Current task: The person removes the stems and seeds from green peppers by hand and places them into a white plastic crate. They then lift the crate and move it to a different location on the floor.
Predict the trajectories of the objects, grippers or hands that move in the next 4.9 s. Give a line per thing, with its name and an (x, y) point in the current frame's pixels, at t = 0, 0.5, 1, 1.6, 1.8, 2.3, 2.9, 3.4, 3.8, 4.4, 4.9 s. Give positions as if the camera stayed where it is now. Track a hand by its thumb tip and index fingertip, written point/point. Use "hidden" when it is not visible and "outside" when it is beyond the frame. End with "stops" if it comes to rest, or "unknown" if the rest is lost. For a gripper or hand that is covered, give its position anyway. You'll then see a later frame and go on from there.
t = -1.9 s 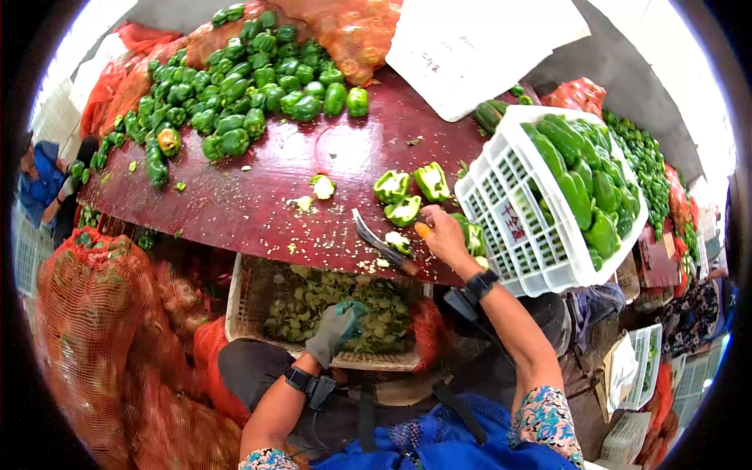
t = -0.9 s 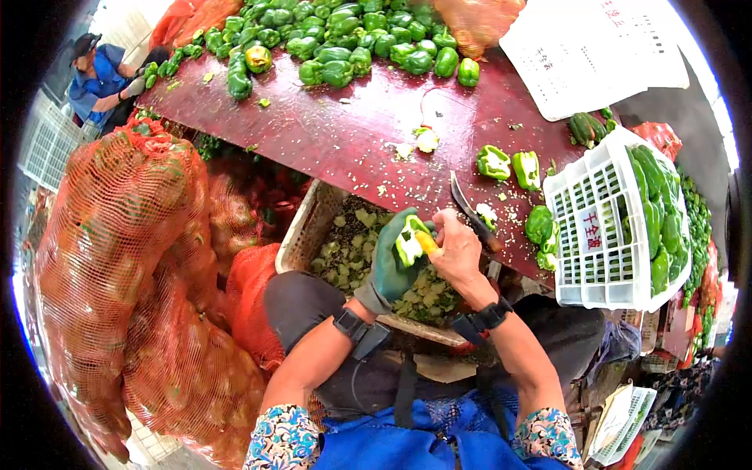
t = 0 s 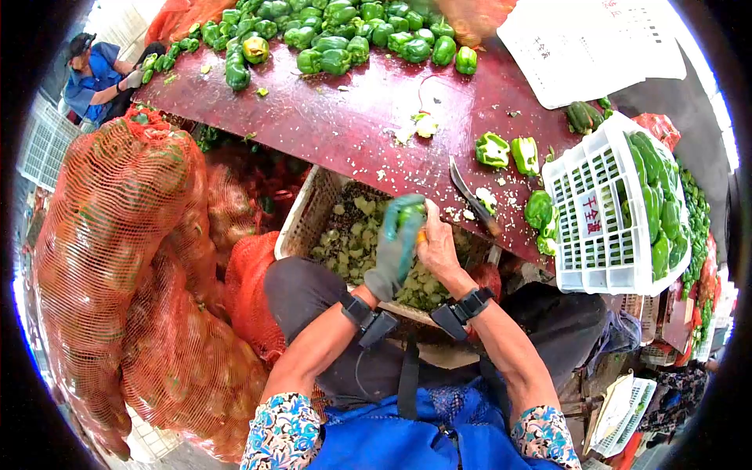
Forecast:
green pepper half: (410, 216) (404, 221) (414, 249) (418, 239) (413, 241) (411, 247) (409, 237) (407, 227) (422, 240) (410, 238) (697, 226)
left hand: (417, 216)/(419, 201) (393, 207)/(407, 196) (425, 243)/(428, 221) (411, 220)/(426, 224) (406, 220)/(418, 231) (403, 219)/(416, 228) (410, 221)/(417, 218) (394, 219)/(405, 202) (407, 218)/(422, 209) (403, 221)/(427, 210) (422, 226)/(447, 227)
right hand: (419, 227)/(423, 200) (427, 244)/(423, 223) (417, 261)/(424, 246) (424, 267)/(415, 251) (419, 270)/(414, 251) (427, 239)/(424, 234) (419, 242)/(423, 236) (452, 235)/(462, 237) (436, 220)/(414, 223) (404, 249)/(414, 216) (686, 231)/(699, 220)

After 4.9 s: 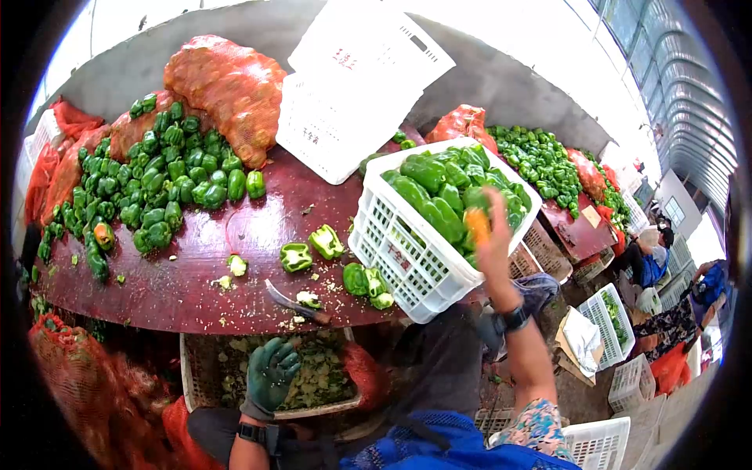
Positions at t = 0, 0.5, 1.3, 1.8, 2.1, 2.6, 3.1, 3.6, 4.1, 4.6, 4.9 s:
green pepper half: (355, 278) (355, 278) (324, 268) (256, 355) (261, 353) (269, 356) (261, 361) (273, 362) (242, 358) (240, 355) (251, 353)
pale pepper core with seeds: hidden hidden hidden hidden hidden hidden hidden hidden (279, 372) (302, 308) (317, 271)
left hand: (256, 349)/(278, 340) (263, 343)/(267, 353) (264, 345)/(276, 334) (234, 345)/(250, 334) (248, 350)/(255, 332) (274, 361)/(267, 342) (262, 359)/(259, 347) (275, 362)/(269, 348) (225, 346)/(235, 338) (220, 345)/(232, 335) (255, 349)/(250, 340)
right hand: (471, 213)/(484, 190) (462, 218)/(463, 205) (318, 281)/(314, 258) (272, 343)/(264, 324) (281, 352)/(277, 351) (270, 347)/(266, 360) (263, 359)/(259, 366) (271, 357)/(267, 365) (266, 371)/(263, 366) (294, 294)/(297, 271) (266, 328)/(246, 335)

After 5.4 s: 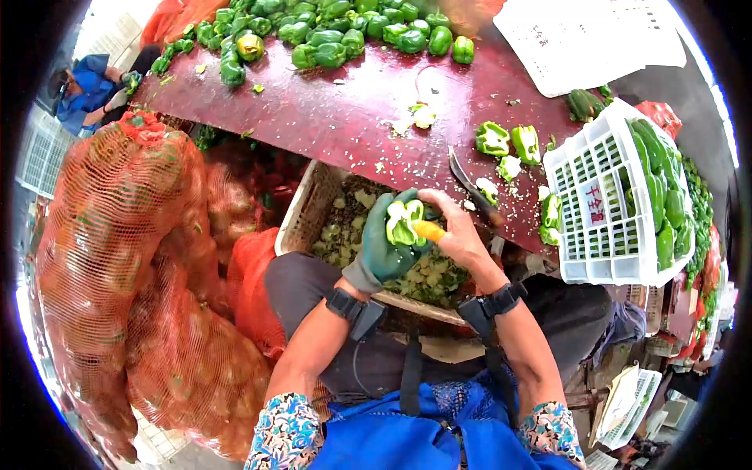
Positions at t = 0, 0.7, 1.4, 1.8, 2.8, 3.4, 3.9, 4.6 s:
green pepper half: (405, 223) (441, 235) (704, 204) hidden hidden hidden hidden hidden
green pepper half: (550, 211) (550, 211) (550, 211) (550, 211) (468, 215) (421, 239) (420, 240) (408, 227)
left hand: (414, 223)/(413, 196) (436, 221)/(441, 212) (437, 234)/(447, 224) (438, 236)/(446, 225) (447, 222)/(451, 199) (420, 221)/(437, 211) (422, 226)/(431, 220) (396, 207)/(418, 202)
right hand: (415, 225)/(421, 198) (444, 223)/(437, 213) (702, 191)/(715, 192) (665, 210)/(665, 205) (458, 227)/(477, 198) (418, 252)/(424, 237) (427, 236)/(432, 230) (431, 221)/(437, 200)

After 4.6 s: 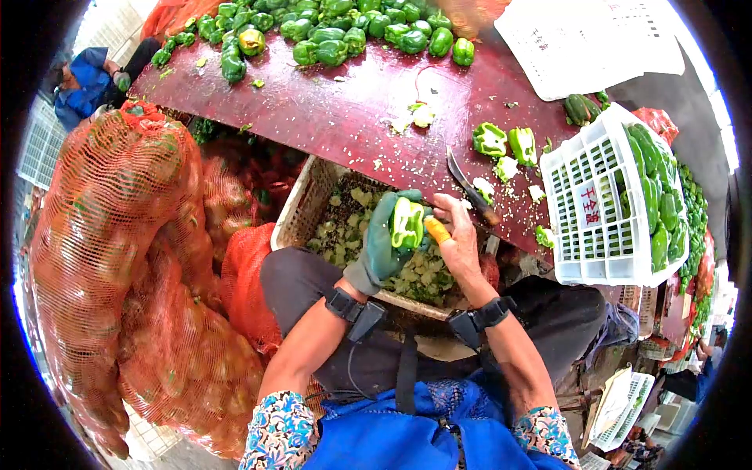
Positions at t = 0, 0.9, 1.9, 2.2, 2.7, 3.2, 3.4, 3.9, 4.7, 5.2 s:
green pepper half: (407, 223) (410, 226) (397, 220) (402, 222) (415, 219) (444, 237) (462, 223) (472, 216) (492, 220) (676, 183)
left hand: (395, 203)/(417, 198) (396, 196)/(424, 202) (377, 194)/(401, 188) (380, 195)/(406, 190) (391, 201)/(416, 200) (433, 233)/(437, 214) (419, 219)/(421, 198) (436, 233)/(434, 198) (423, 241)/(418, 209) (432, 259)/(430, 235)
right hand: (429, 218)/(436, 197) (437, 187)/(443, 191) (436, 225)/(443, 233) (432, 243)/(435, 228) (415, 244)/(421, 226) (458, 230)/(450, 219) (489, 219)/(467, 200) (500, 211)/(480, 197) (517, 214)/(518, 231) (694, 184)/(685, 174)

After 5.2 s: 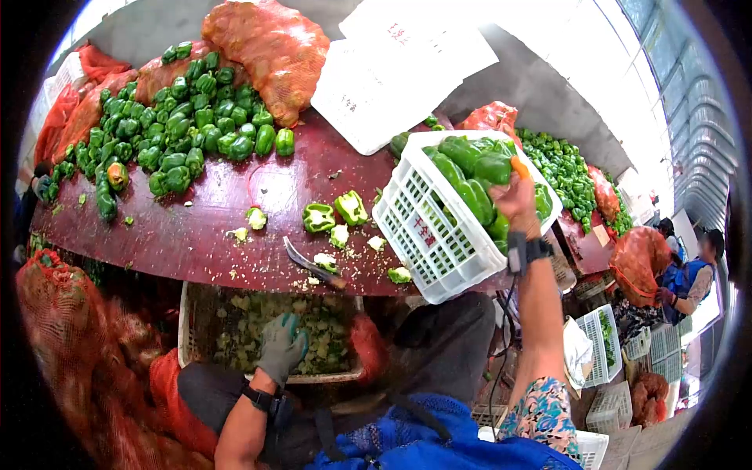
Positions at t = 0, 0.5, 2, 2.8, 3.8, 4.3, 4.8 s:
green pepper half: (318, 217) (318, 217) (315, 219) (304, 232) (262, 321) (276, 331) (272, 329)
left hand: (303, 335)/(294, 316) (271, 313)/(295, 306) (259, 297)/(271, 291) (250, 291)/(256, 296) (284, 328)/(257, 295) (289, 331)/(274, 299) (266, 308)/(276, 292)
right hand: (514, 156)/(501, 155) (309, 326)/(300, 295) (312, 238)/(314, 217) (303, 245)/(306, 226) (265, 332)/(272, 313) (283, 344)/(287, 325) (272, 344)/(277, 325)

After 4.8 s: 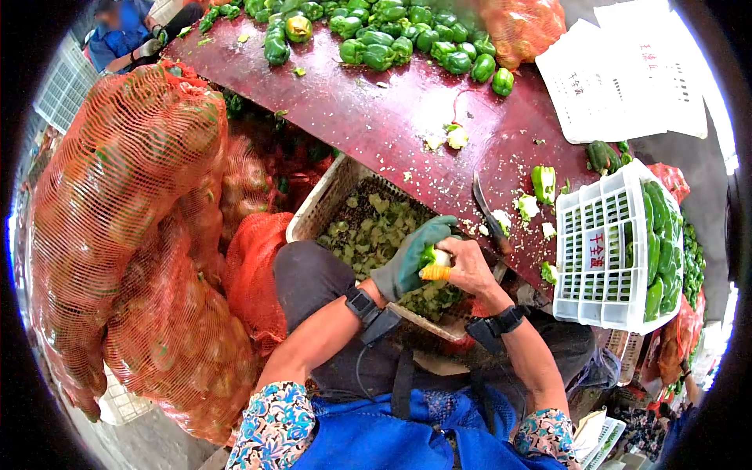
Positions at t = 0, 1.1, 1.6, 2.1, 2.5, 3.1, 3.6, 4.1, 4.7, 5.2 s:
green pepper half: (431, 257) (435, 241) (423, 258) (425, 244) (422, 255) (432, 246) (431, 256) (429, 262) (437, 248) (451, 246)
left hand: (439, 234)/(453, 222) (448, 241)/(449, 209) (431, 229)/(446, 214) (423, 218)/(443, 211) (427, 231)/(437, 220) (429, 226)/(438, 202) (434, 229)/(438, 210) (434, 235)/(435, 212) (431, 223)/(440, 207) (439, 229)/(444, 209)
right hand: (422, 273)/(436, 256) (464, 228)/(435, 222) (432, 255)/(431, 250) (459, 227)/(463, 220) (431, 241)/(434, 236) (446, 242)/(443, 235) (440, 249)/(451, 235) (439, 244)/(443, 235) (460, 228)/(443, 236) (469, 229)/(448, 220)

